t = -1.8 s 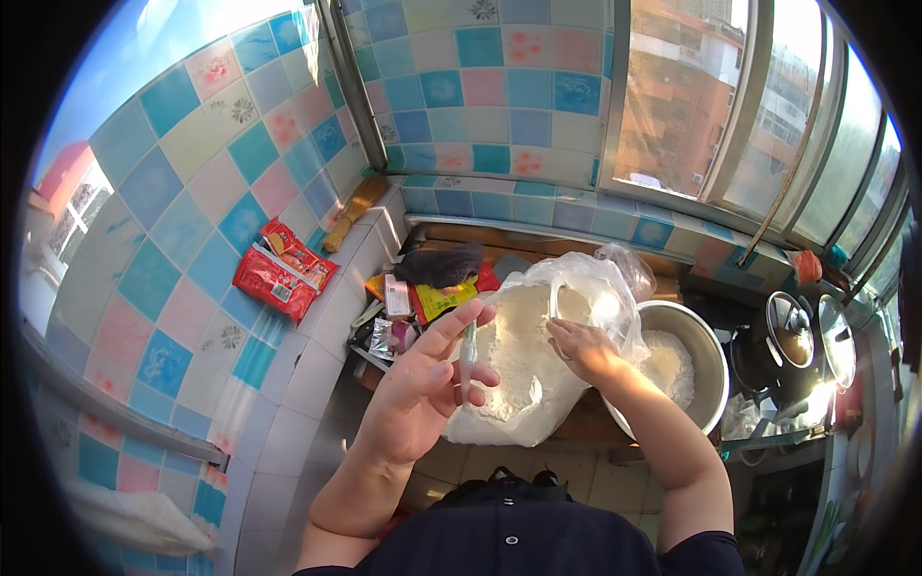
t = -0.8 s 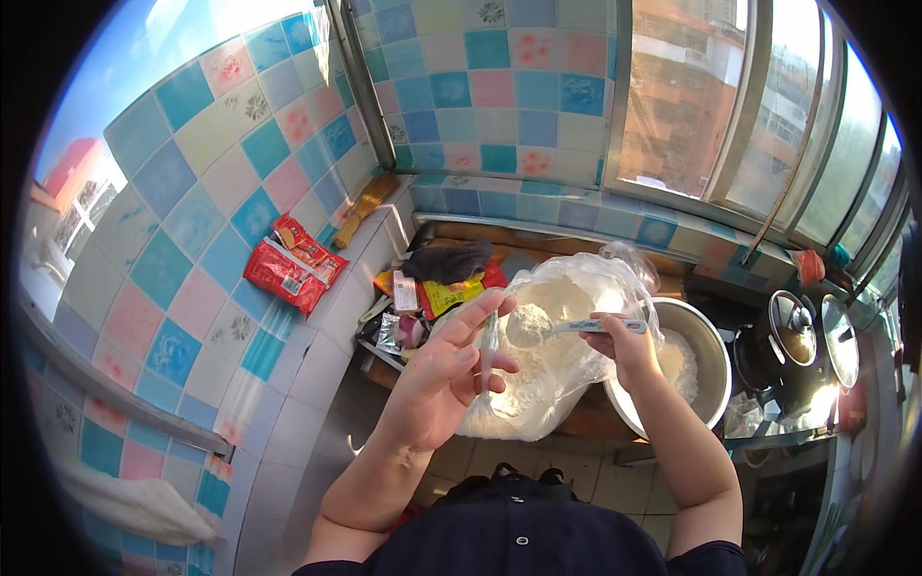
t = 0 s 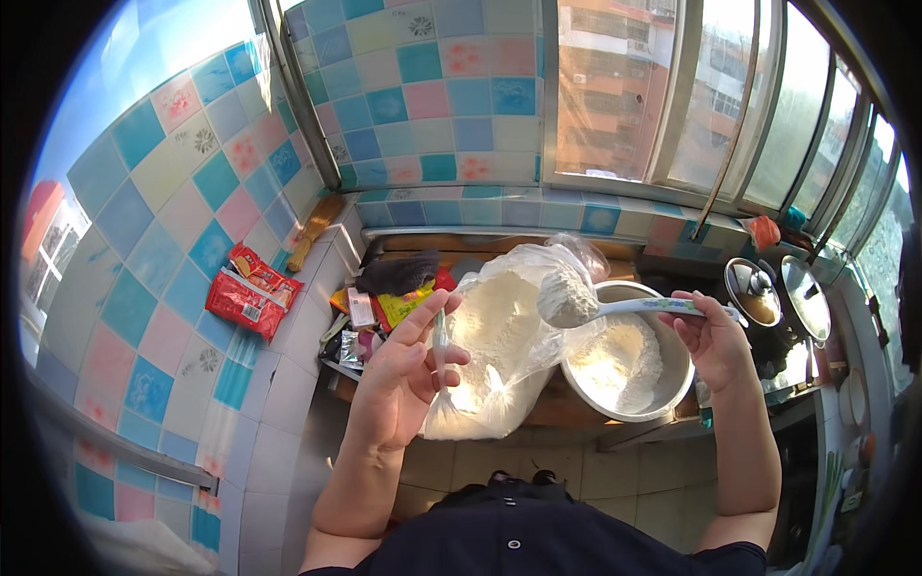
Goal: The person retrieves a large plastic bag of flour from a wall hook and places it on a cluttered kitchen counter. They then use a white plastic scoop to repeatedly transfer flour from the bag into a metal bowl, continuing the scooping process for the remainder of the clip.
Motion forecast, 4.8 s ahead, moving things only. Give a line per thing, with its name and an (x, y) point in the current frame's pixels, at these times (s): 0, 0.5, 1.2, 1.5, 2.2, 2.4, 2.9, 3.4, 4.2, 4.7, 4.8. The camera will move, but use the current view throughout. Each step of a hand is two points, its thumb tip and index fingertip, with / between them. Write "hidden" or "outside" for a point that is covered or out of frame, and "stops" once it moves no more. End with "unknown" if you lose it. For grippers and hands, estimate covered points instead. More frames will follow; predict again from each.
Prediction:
white plastic scoop with patterned handle: (622, 305) (651, 351) (641, 362) (655, 369) (579, 341) (520, 314) (513, 339) (514, 338) (537, 327) (646, 314) (676, 312)
translucent plastic bag of flour: (500, 343) (520, 339) (525, 335) (529, 335) (497, 342) (492, 335) (476, 335) (482, 335) (496, 340) (503, 330) (511, 331)
left hand: (418, 343)/(440, 295) (421, 336)/(441, 286) (424, 330)/(444, 282) (430, 327)/(448, 279) (397, 347)/(423, 295) (399, 353)/(423, 301) (398, 356)/(420, 305) (398, 349)/(423, 300) (414, 334)/(440, 289) (424, 311)/(447, 272) (426, 309)/(448, 272)
right hand: (699, 294)/(679, 295) (665, 362)/(661, 355) (646, 417)/(645, 398) (657, 415)/(657, 399) (631, 370)/(620, 353) (531, 359)/(528, 344) (515, 366)/(516, 358) (546, 319)/(538, 322) (603, 305)/(585, 308) (725, 306)/(706, 305) (752, 313)/(736, 310)

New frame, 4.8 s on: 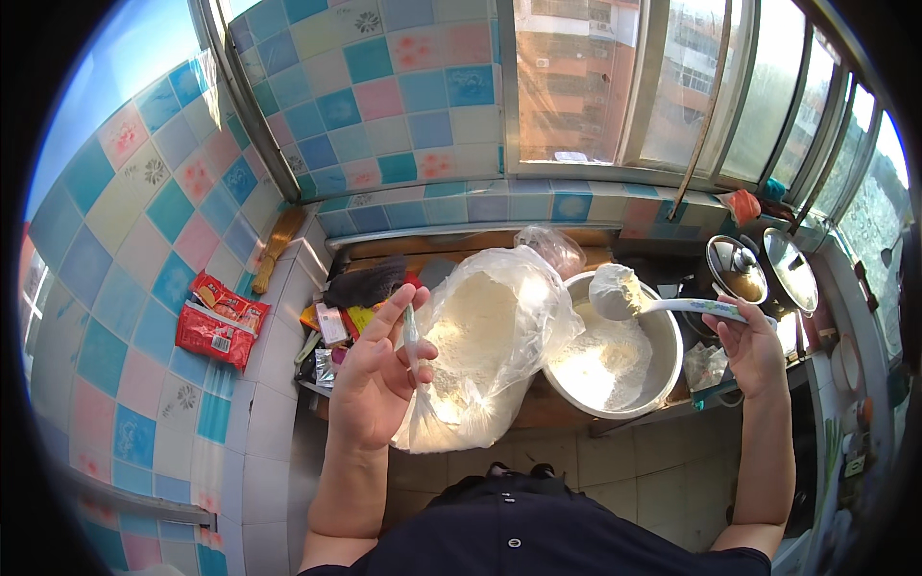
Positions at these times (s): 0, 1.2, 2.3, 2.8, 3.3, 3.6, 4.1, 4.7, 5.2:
white plastic scoop with patterned handle: (660, 304) (631, 340) (675, 320) (450, 334) (458, 357) (468, 350) (477, 355) (492, 353) (569, 312)
translucent plastic bag of flour: (480, 350) (492, 348) (472, 349) (443, 354) (429, 360) (434, 363) (438, 365) (451, 356) (457, 354)
left hand: (383, 338)/(406, 290) (386, 337)/(405, 288) (355, 367)/(390, 303) (325, 391)/(354, 326) (329, 393)/(353, 333) (332, 392)/(356, 331) (336, 389)/(363, 328) (341, 385)/(368, 324) (347, 364)/(375, 309)
right hand: (742, 300)/(724, 297) (634, 382)/(635, 364) (725, 365)/(714, 348) (466, 374)/(461, 357) (481, 343)/(475, 347) (507, 330)/(497, 333) (527, 329)/(513, 334) (557, 330)/(539, 333) (660, 294)/(635, 294)

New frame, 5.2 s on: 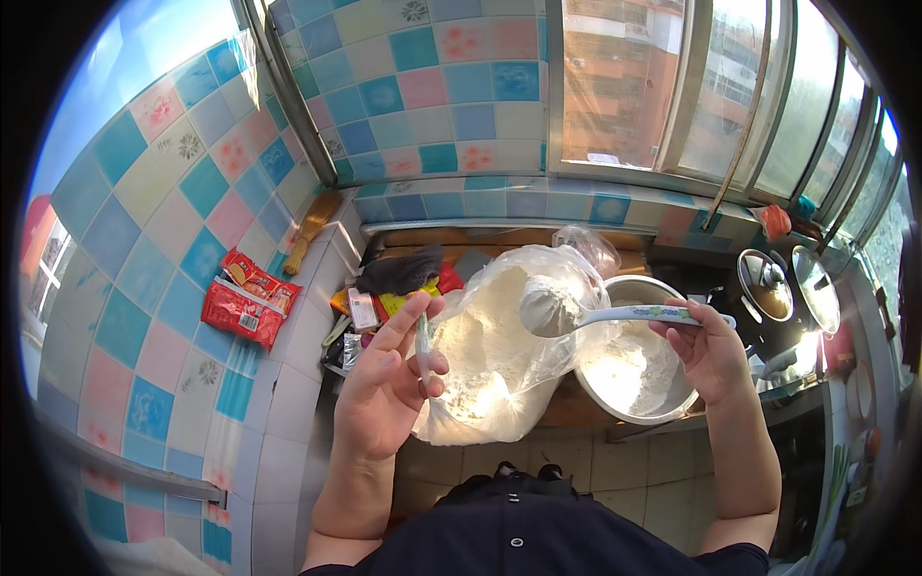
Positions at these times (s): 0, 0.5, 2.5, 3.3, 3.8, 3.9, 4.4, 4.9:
white plastic scoop with patterned handle: (606, 314) (686, 341) (668, 374) (686, 356) (674, 364) (681, 359) (615, 334) (468, 323)
translucent plastic bag of flour: (501, 347) (526, 340) hidden (548, 333) (509, 329) (507, 328) (482, 329) (458, 330)
right hand: (696, 302)/(671, 301) (728, 342)/(717, 339) (669, 427)/(671, 408) (679, 412)/(686, 390) (682, 401)/(685, 380) (691, 394)/(693, 375) (658, 384)/(653, 361) (481, 360)/(479, 348)

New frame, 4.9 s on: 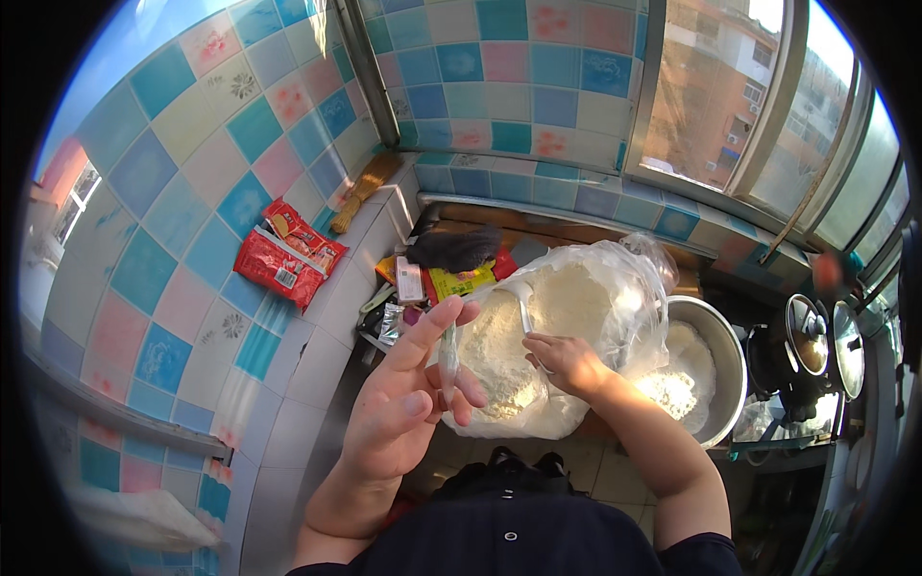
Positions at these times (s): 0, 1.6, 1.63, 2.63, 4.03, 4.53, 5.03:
white plastic scoop with patterned handle: (524, 315) (747, 341) (753, 345) (708, 400) (567, 364) (534, 342) (538, 336)
translucent plastic bag of flour: (545, 338) (589, 364) (587, 364) (617, 364) (598, 353) (569, 365) (586, 367)
left hand: (422, 399)/(452, 300) (474, 354)/(503, 274) (473, 353)/(501, 274) (479, 362)/(508, 277) (493, 401)/(496, 302) (477, 378)/(470, 312) (486, 385)/(475, 328)
right hand: (531, 357)/(530, 344) (805, 351)/(790, 344) (807, 358)/(792, 351) (686, 447)/(692, 429) (587, 346)/(575, 346) (580, 296)/(582, 292) (576, 312)/(597, 268)

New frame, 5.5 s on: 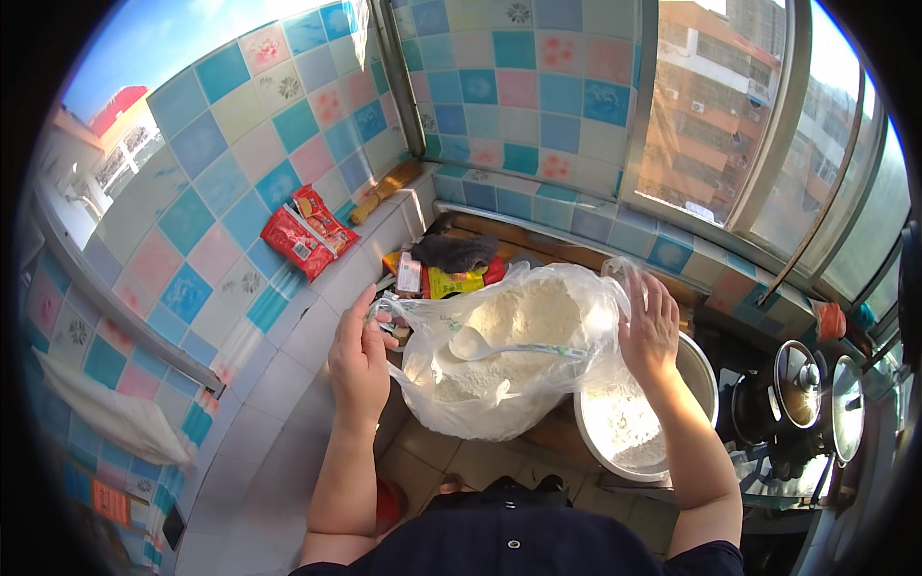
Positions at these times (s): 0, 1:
translucent plastic bag of flour: (504, 354) (446, 257)
left hand: (378, 323)/(378, 296) (439, 87)/(466, 93)
right hand: (625, 322)/(631, 284) (484, 121)/(492, 139)

